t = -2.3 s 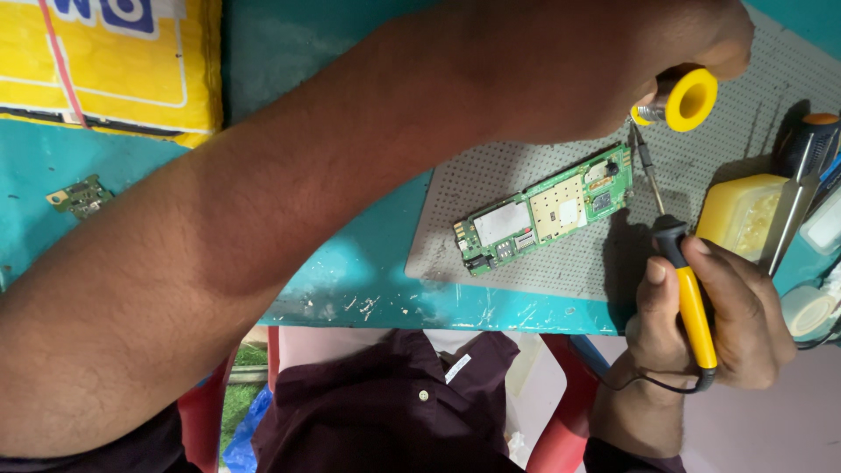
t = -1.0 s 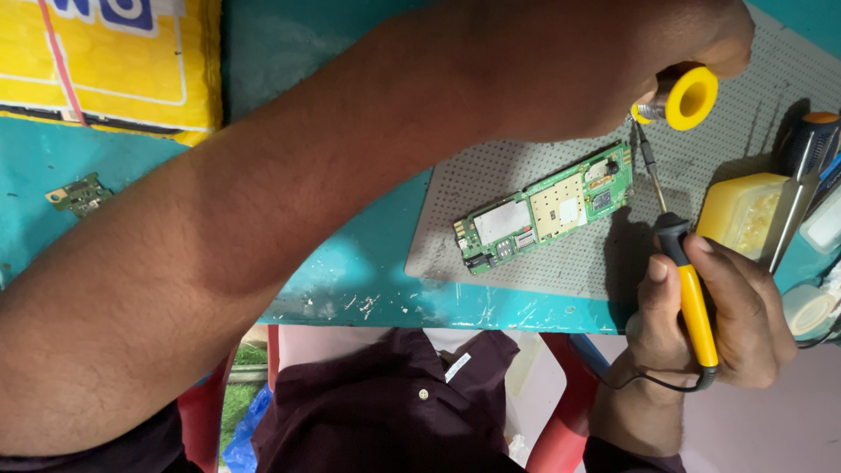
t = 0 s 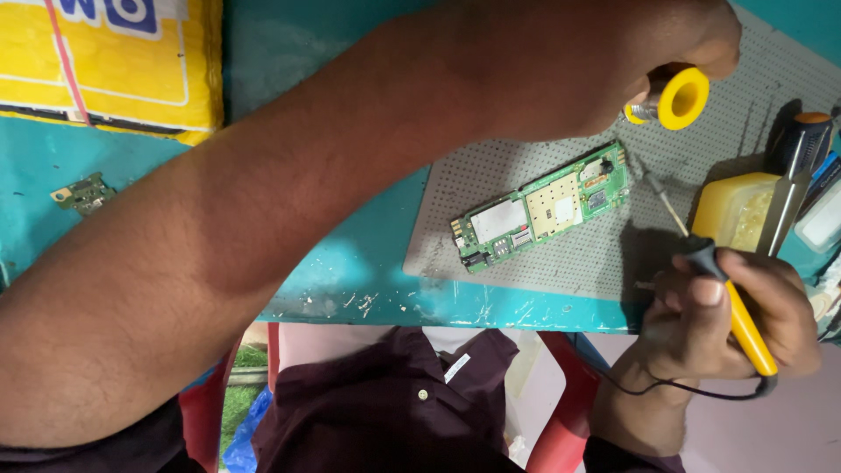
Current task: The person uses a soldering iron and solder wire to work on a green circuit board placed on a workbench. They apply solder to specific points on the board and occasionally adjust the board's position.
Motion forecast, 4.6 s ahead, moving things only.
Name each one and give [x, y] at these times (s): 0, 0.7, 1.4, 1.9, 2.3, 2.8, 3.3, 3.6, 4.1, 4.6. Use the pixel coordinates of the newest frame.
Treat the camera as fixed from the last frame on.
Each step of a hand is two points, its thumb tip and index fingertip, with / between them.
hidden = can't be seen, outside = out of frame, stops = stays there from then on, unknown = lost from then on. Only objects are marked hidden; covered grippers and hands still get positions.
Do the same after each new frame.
yellow-handled soldering iron: [724, 281] [684, 323] [673, 320] stops
left hand: [687, 60]/[707, 64] [679, 49]/[685, 64] [679, 45]/[686, 66] [684, 52]/[693, 63] [689, 53]/[696, 59] [678, 57]/[687, 66] [684, 52]/[700, 63] [675, 52]/[689, 63] [685, 47]/[694, 64] [682, 59]/[697, 60]
right hand: [710, 284]/[730, 266] [663, 315]/[691, 302] [649, 307]/[684, 297] stops

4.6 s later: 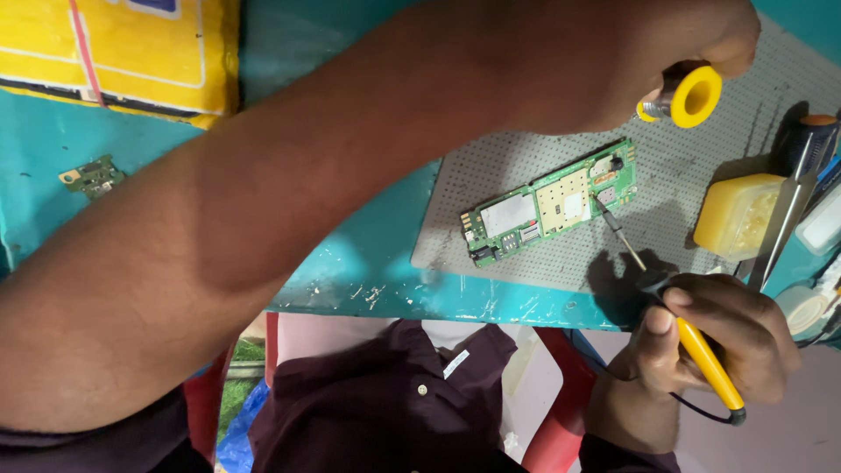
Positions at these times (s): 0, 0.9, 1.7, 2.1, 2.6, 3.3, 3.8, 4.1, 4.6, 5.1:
yellow-handled soldering iron: [678, 319] [674, 321] [693, 319] [758, 354] [764, 389] outside outside outside outside outside
yellow solder wire spool: [683, 97] [676, 110] [707, 92] [801, 107] [717, 160] outside outside outside outside outside
left hand: [698, 56]/[713, 57] [687, 75]/[704, 63] [676, 58]/[760, 53] [757, 94]/outside [662, 168]/[755, 143] outside outside [798, 57]/outside [827, 85]/outside outside
right hand: [654, 308]/[688, 295] [655, 308]/[686, 301] [675, 307]/[705, 297] [748, 339]/[765, 325] [748, 372]/[775, 374] outside outside outside outside [827, 276]/outside

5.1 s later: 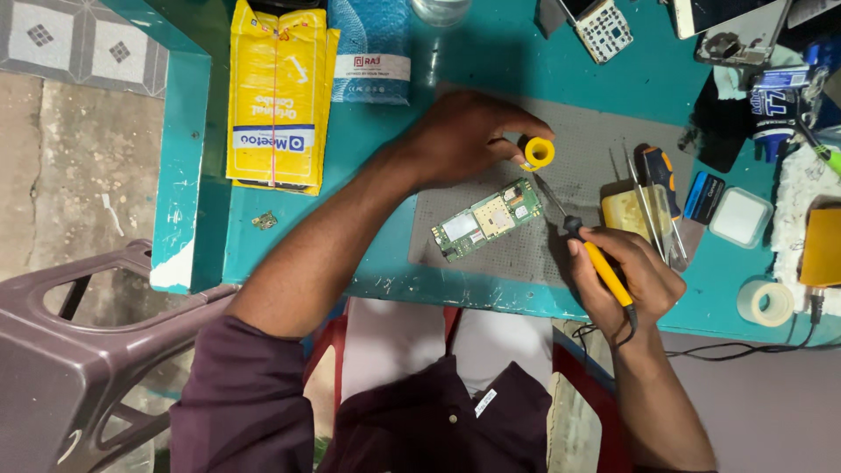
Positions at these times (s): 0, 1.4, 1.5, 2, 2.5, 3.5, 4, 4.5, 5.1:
yellow-handled soldering iron: [586, 243] [576, 239] [576, 239] [592, 238] [602, 251] [569, 275] stops
right hand: [573, 238]/[592, 229] [561, 237]/[580, 226] [562, 237]/[581, 226] [580, 232]/[595, 229] [589, 244]/[600, 243] [556, 263]/[573, 262] stops

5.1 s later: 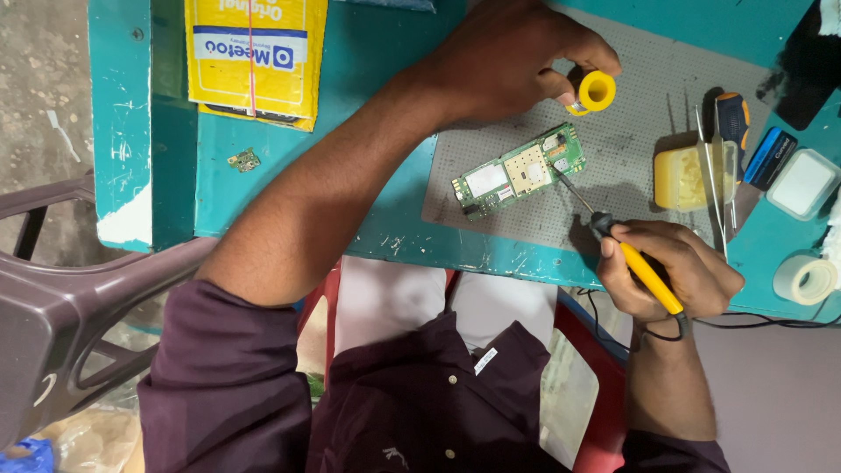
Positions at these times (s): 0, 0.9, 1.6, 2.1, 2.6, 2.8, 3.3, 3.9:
yellow-handled soldering iron: [622, 243] [622, 245] [625, 246] [626, 245] [624, 245] [624, 245] [632, 256] [650, 267]
left hand: [575, 100]/[607, 69] [573, 99]/[610, 72] [572, 100]/[616, 69] [575, 101]/[615, 75] [574, 104]/[616, 73] [574, 105]/[616, 72] [569, 95]/[626, 49] [482, 211]/[591, 138]
right hand: [604, 228]/[629, 228] [609, 229]/[630, 229] [613, 230]/[634, 230] [612, 227]/[634, 230] [609, 230]/[635, 231] [608, 232]/[633, 233] [614, 238]/[643, 244] [634, 255]/[658, 251]

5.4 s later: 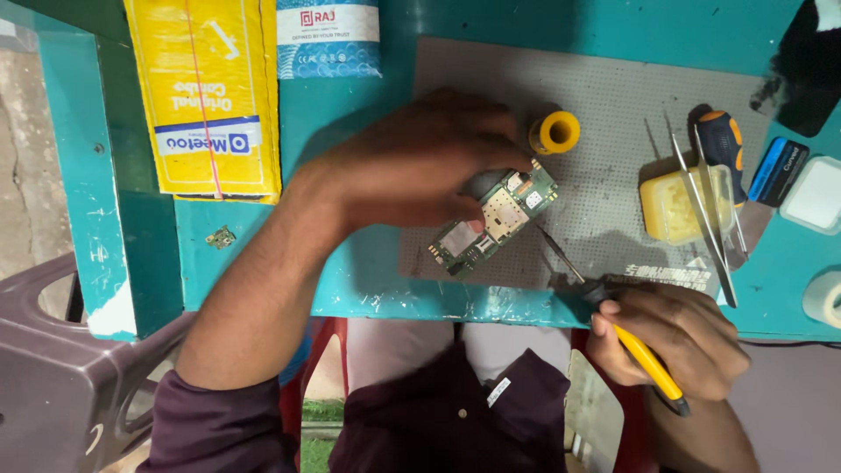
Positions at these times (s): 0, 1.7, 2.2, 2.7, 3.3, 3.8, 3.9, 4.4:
yellow-handled soldering iron: [615, 326] [594, 355] [588, 330] [591, 335] [601, 334] [612, 332] stops
long green phone circuit board: [494, 218] [482, 236] [482, 236] [482, 236] [482, 236] [483, 238] [483, 239] [461, 239]
right hand: [601, 300]/[621, 305] [583, 329]/[595, 342] [577, 312]/[592, 321] [578, 314]/[595, 324] [586, 313]/[605, 317] [598, 319]/[619, 320] stops

